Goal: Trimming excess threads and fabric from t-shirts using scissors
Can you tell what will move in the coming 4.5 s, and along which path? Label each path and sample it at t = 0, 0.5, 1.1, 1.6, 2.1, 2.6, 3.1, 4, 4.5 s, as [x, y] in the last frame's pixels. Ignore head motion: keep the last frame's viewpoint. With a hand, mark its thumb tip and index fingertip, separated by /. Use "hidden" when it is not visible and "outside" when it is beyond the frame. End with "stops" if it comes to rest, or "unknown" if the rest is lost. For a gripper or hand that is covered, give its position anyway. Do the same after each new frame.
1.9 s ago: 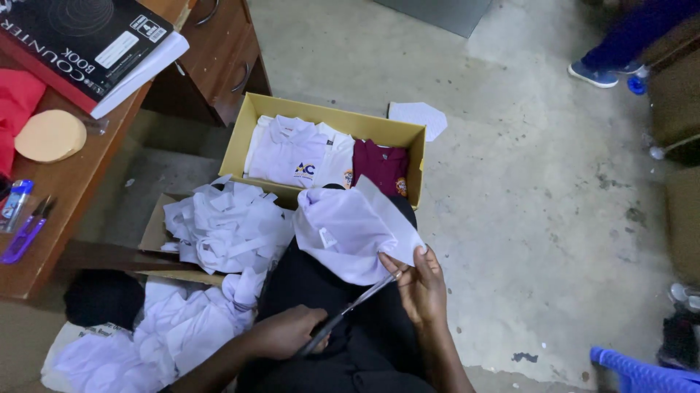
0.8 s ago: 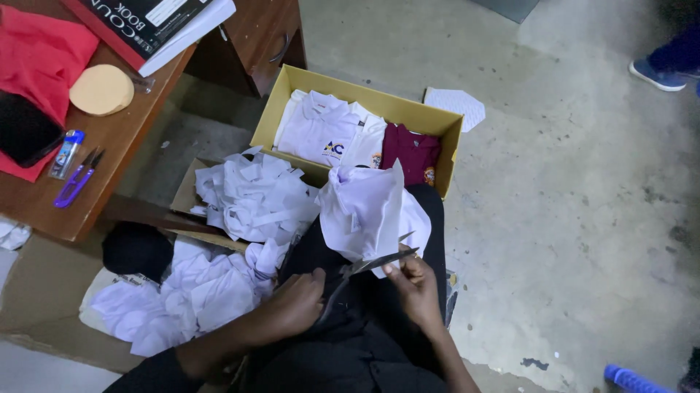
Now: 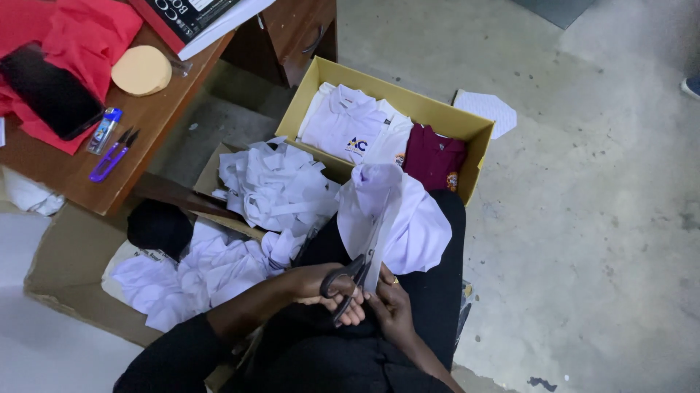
large black-handled scissors: [359, 271] [365, 256] [387, 248] [388, 251] [386, 239] [273, 161] [103, 34] [117, 47] [117, 47]
white t-shirt with logo: [392, 221] [392, 220] [386, 209] [384, 215] [380, 208] [375, 212] [375, 215] [416, 206] [409, 214]
white strip of backing fabric: [377, 257] [381, 275] [396, 279] [402, 263] [403, 249] hidden hidden hidden hidden
left hand: [359, 296]/[365, 306] [366, 277]/[358, 279] [362, 279]/[362, 265] [385, 283]/[374, 281] [392, 271]/[390, 246] [281, 179]/[265, 176] [129, 69]/[96, 68] [422, 241]/[427, 239] [330, 157]/[341, 153]
right hand: [368, 294]/[374, 303] [379, 301]/[370, 293] [419, 236]/[422, 254] [409, 243]/[403, 258] [413, 236]/[402, 233] [384, 220]/[410, 198] [400, 223]/[398, 225] [395, 210]/[390, 213] [384, 214]/[372, 216]

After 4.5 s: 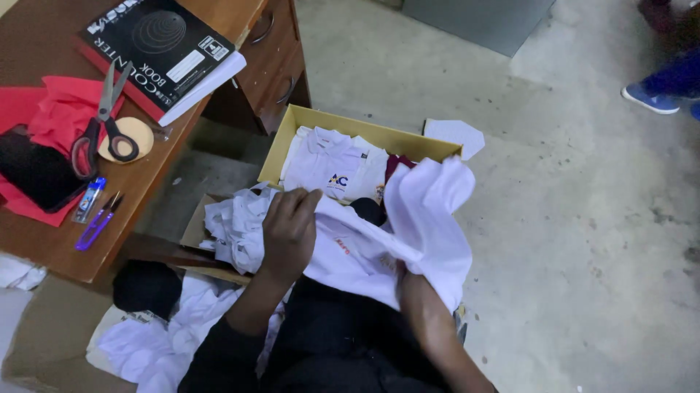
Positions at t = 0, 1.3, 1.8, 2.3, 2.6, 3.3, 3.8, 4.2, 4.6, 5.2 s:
white t-shirt with logo: [394, 240] [414, 264] [384, 257] [390, 267] [390, 269] [384, 263] [383, 257] [384, 265] [378, 262] [383, 265]
left hand: [315, 197]/[324, 192] [354, 272]/[352, 246] [368, 278]/[362, 271] [395, 283]/[391, 280] [397, 283]/[384, 285] [410, 305]/[410, 301] [404, 292]/[404, 290] [352, 239]/[356, 232] [399, 319]/[400, 304] [386, 313]/[388, 303]
right hand: [371, 244]/[360, 247] [458, 296]/[459, 301] [418, 302]/[419, 290] [422, 314]/[435, 303] [437, 322]/[428, 314] [420, 300]/[407, 281] [412, 294]/[410, 277] [432, 276]/[442, 267] [407, 289]/[410, 298] [444, 276]/[435, 269]

